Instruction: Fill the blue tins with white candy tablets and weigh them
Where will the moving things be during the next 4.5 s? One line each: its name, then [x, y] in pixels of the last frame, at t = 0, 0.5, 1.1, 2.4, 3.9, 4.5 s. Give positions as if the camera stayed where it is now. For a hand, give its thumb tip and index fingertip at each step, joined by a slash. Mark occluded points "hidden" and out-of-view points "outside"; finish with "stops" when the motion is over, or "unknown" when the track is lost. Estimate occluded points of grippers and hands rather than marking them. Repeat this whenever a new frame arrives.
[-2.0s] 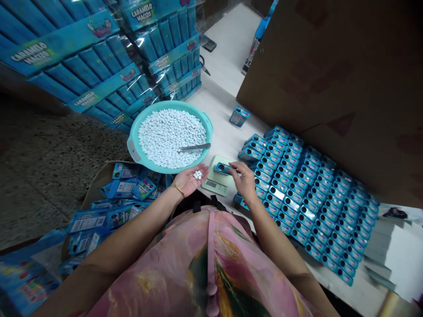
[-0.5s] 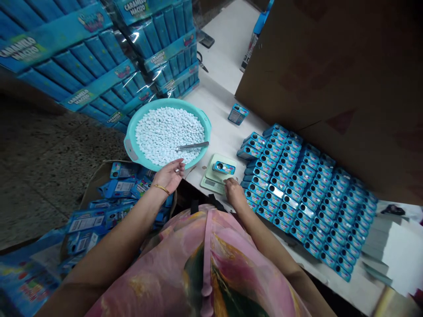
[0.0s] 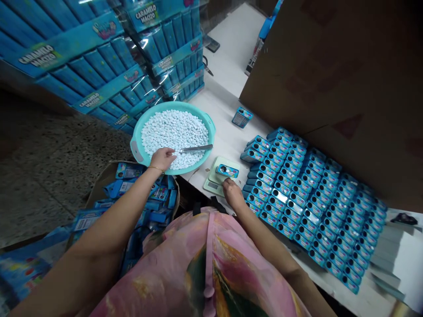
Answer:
handful of white candy tablets: hidden hidden [161, 145] [184, 154] [201, 167] [194, 169]
right hand: [226, 187]/[221, 186] [231, 174]/[224, 168] [228, 170]/[221, 166] [190, 153]/[187, 151] [210, 166]/[203, 163] [226, 173]/[221, 171]

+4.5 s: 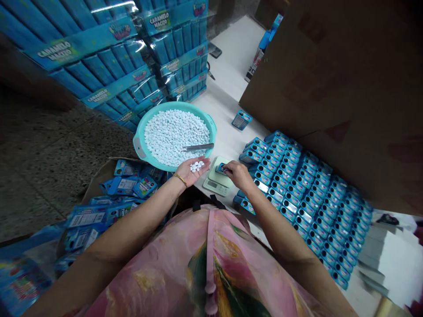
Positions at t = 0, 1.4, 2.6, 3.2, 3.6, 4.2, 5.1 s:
blue candy tin: [249, 157] [249, 157] [249, 157] [226, 162] [229, 165] stops
handful of white candy tablets: [196, 166] [190, 164] [180, 158] [185, 164] [187, 169] [178, 192] [194, 178]
left hand: [199, 160]/[203, 157] [192, 158]/[195, 154] [183, 152]/[185, 146] [187, 157]/[190, 152] [187, 162]/[193, 156] [183, 182]/[191, 178] [197, 171]/[204, 168]
right hand: [227, 171]/[222, 169] [240, 165]/[236, 161] [260, 135]/[258, 131] [233, 165]/[229, 165] [200, 175]/[197, 165] [184, 189]/[184, 190] [227, 165]/[222, 162]

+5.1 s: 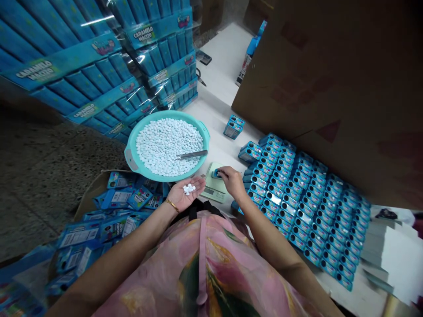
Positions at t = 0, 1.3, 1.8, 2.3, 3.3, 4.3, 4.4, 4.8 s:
blue candy tin: [217, 173] [217, 173] [219, 171] [201, 159] [204, 170] [222, 178] stops
handful of white candy tablets: [189, 188] [182, 210] [185, 188] [188, 168] [191, 169] [176, 176] [175, 177] [177, 180]
left hand: [192, 181]/[198, 178] [189, 198]/[190, 196] [168, 155]/[175, 154] [190, 159]/[196, 157] [191, 161]/[197, 159] [174, 167]/[179, 164] [174, 168]/[179, 166] [176, 171]/[181, 168]
right hand: [222, 173]/[217, 169] [190, 207]/[187, 204] [223, 177]/[224, 168] [200, 174]/[189, 167] [212, 177]/[205, 164] [232, 184]/[239, 170] [239, 182]/[244, 170] [248, 177]/[247, 170]

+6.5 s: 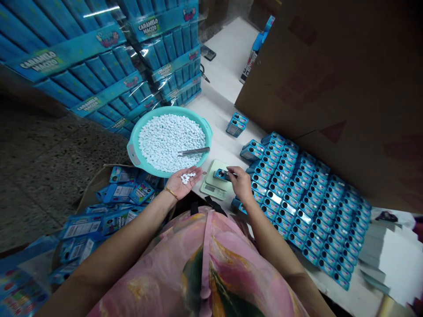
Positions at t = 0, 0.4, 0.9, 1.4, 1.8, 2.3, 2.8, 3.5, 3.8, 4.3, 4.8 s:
blue candy tin: [222, 175] [222, 175] [222, 175] [222, 175] [222, 175] [222, 175] [222, 175] [222, 175] [225, 175] [227, 148] [233, 131]
handful of white candy tablets: [188, 178] [173, 174] [176, 178] [190, 189] [184, 202] [189, 194] [188, 204] [180, 196] [178, 194] [183, 194] [183, 198]
left hand: [189, 171]/[194, 167] [174, 167]/[179, 162] [176, 171]/[182, 166] [194, 181]/[200, 178] [189, 194]/[192, 193] [192, 187]/[199, 184] [192, 196]/[196, 194] [183, 190]/[190, 184] [180, 187]/[187, 181] [187, 188]/[192, 184] [187, 190]/[192, 189]
right hand: [229, 173]/[225, 169] [240, 171]/[239, 167] [230, 174]/[228, 170] [200, 192]/[196, 187] [196, 200]/[191, 199] [219, 185]/[213, 181] [199, 203]/[195, 202] [240, 177]/[238, 171] [231, 180]/[233, 168] [229, 154]/[229, 144] [218, 187]/[207, 186]

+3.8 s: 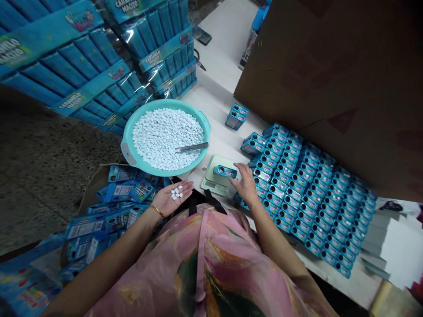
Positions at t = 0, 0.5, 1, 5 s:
blue candy tin: [225, 172] [227, 143] [231, 126] [231, 126]
left hand: [179, 186]/[186, 180] [186, 186]/[191, 182] [186, 188]/[191, 187] [187, 182]/[190, 181]
right hand: [231, 177]/[234, 164] [229, 150]/[229, 138] [218, 184]/[207, 183] [256, 240]/[251, 231]

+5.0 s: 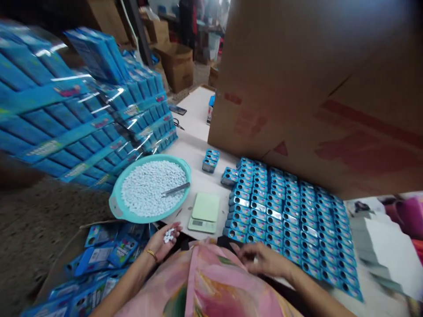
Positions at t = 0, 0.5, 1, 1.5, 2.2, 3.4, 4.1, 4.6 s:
blue candy tin: [229, 180] [227, 179] [200, 207] [207, 206] [207, 207] [196, 209] [207, 204] [205, 207]
handful of white candy tablets: [169, 236] [171, 237] [177, 229] [161, 232] [166, 231] [180, 218] [177, 220] [179, 241]
left hand: [176, 224]/[179, 222] [175, 225]/[179, 223] [179, 220]/[184, 217] [161, 223]/[166, 218] [166, 222]/[172, 216] [182, 208]/[187, 206] [182, 213]/[183, 208] [184, 236]/[187, 227]
right hand: [242, 265]/[238, 259] [230, 178]/[228, 179] [205, 211]/[203, 211] [228, 210]/[227, 203] [216, 210]/[217, 196] [205, 216]/[200, 206] [211, 208]/[211, 201] [195, 237]/[189, 231]

